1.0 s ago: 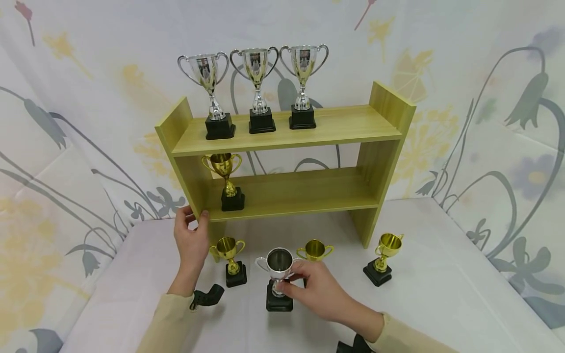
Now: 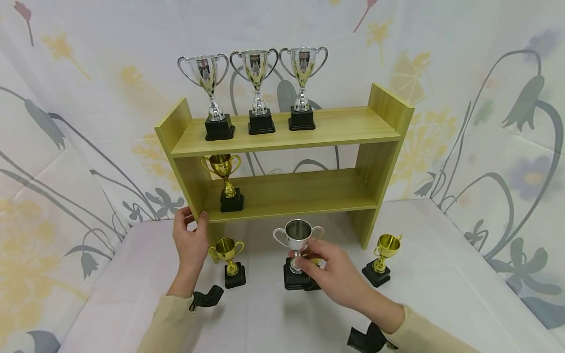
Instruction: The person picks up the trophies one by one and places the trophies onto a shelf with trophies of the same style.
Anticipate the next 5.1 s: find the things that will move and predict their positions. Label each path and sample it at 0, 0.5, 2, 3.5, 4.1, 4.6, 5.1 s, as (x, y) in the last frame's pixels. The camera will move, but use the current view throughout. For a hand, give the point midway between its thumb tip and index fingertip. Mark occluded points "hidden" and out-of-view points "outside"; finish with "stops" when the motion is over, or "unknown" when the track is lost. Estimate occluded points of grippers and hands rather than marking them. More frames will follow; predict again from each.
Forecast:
silver trophy with black base: (298, 255) (309, 240) (342, 214) (370, 189) (378, 178) (381, 170) (383, 160)
right hand: (294, 257) (306, 242) (339, 214) (366, 190) (377, 180) (378, 173) (382, 164)

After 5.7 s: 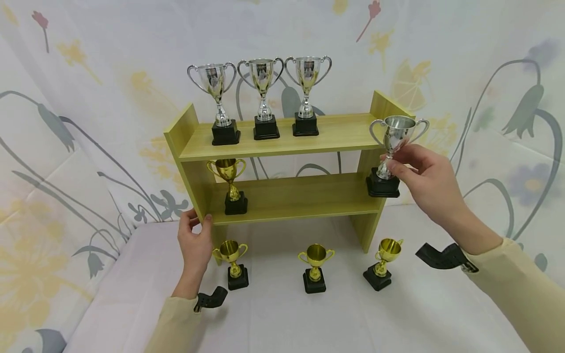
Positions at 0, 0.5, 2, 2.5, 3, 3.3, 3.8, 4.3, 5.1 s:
silver trophy with black base: (389, 157) (387, 151) (386, 104) (376, 94) (370, 83) (370, 74) (364, 83) (363, 83) (355, 89)
right hand: (388, 161) (386, 155) (383, 109) (374, 97) (370, 86) (371, 78) (363, 87) (361, 88) (355, 89)

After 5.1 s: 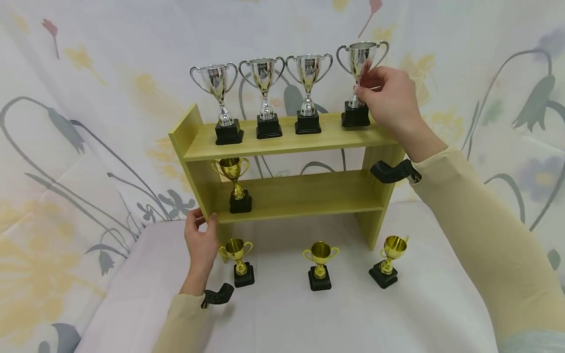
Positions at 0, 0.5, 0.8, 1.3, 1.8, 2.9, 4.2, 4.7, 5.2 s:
right hand: (357, 86) (357, 87) (356, 89) (354, 91) (353, 91) (354, 94) (360, 93) (382, 106) (406, 145)

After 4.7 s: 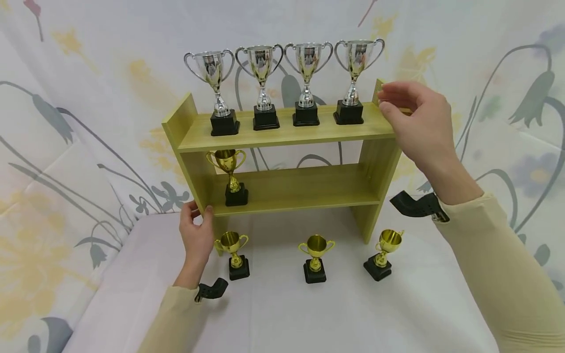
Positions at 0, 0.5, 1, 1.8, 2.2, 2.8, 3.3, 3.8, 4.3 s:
right hand: (382, 97) (405, 138) (400, 174) (404, 213) (403, 225) (400, 235) (391, 245) (382, 252) (378, 256)

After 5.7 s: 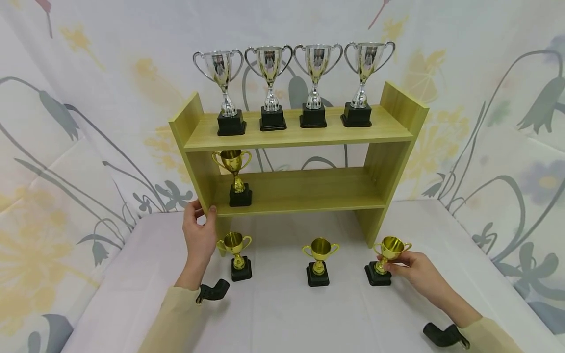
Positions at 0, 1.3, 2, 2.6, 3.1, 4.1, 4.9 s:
gold trophy with black base: (385, 261) (385, 260) (385, 259) (385, 259) (381, 258) (377, 258) (366, 263)
right hand: (381, 261) (382, 259) (384, 258) (383, 258) (380, 258) (376, 259) (365, 263)

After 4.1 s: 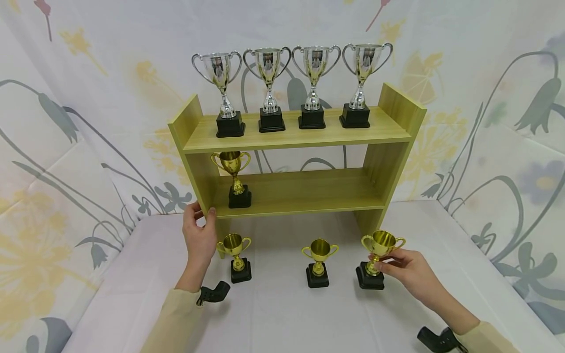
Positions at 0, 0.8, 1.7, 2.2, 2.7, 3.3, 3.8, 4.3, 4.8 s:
gold trophy with black base: (376, 259) (365, 264) (352, 257) (348, 254) (342, 257) (327, 252) (320, 246) (309, 232) (304, 218)
right hand: (375, 260) (365, 264) (350, 257) (348, 254) (341, 257) (327, 253) (321, 246) (310, 235) (304, 223)

